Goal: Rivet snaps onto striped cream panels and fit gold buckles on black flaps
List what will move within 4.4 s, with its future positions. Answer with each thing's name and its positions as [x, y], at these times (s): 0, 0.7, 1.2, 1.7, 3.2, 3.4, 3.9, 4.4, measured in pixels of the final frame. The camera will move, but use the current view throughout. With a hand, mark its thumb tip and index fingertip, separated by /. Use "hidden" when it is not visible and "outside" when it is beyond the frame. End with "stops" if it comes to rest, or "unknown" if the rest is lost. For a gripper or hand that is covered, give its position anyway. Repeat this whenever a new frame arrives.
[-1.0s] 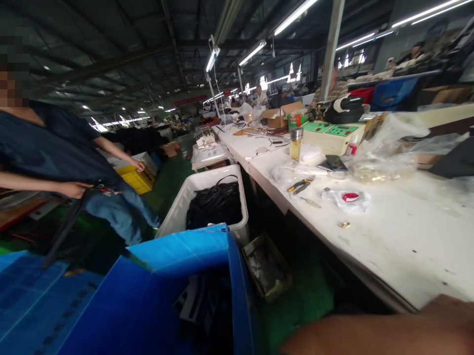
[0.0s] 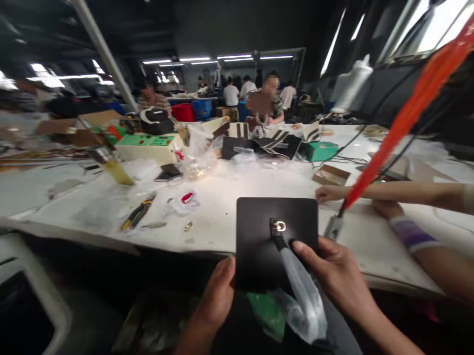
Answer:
striped cream and black panel with handle: [277, 251] [262, 260] [261, 261] [261, 268] [238, 280] [259, 272] [255, 259] [256, 264]
left hand: [231, 252]/[251, 251] [255, 257]/[255, 257] [260, 261]/[260, 265] [256, 269]/[259, 265] [209, 244]/[231, 243] [244, 254]/[249, 248] [246, 248]/[246, 249] [250, 252]/[248, 250]
right hand: [299, 244]/[297, 254] [282, 246]/[282, 237] [273, 253]/[276, 257] [271, 259]/[273, 264] [274, 270]/[265, 274] [276, 248]/[267, 251] [266, 276]/[268, 266] [275, 280]/[262, 276]

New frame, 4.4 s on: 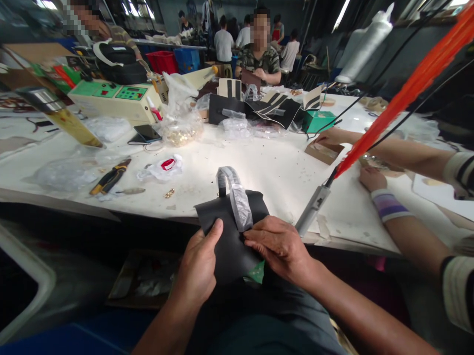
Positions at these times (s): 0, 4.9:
striped cream and black panel with handle: [233, 232] [239, 102]
right hand: [251, 245]/[238, 242] [256, 119]/[257, 107]

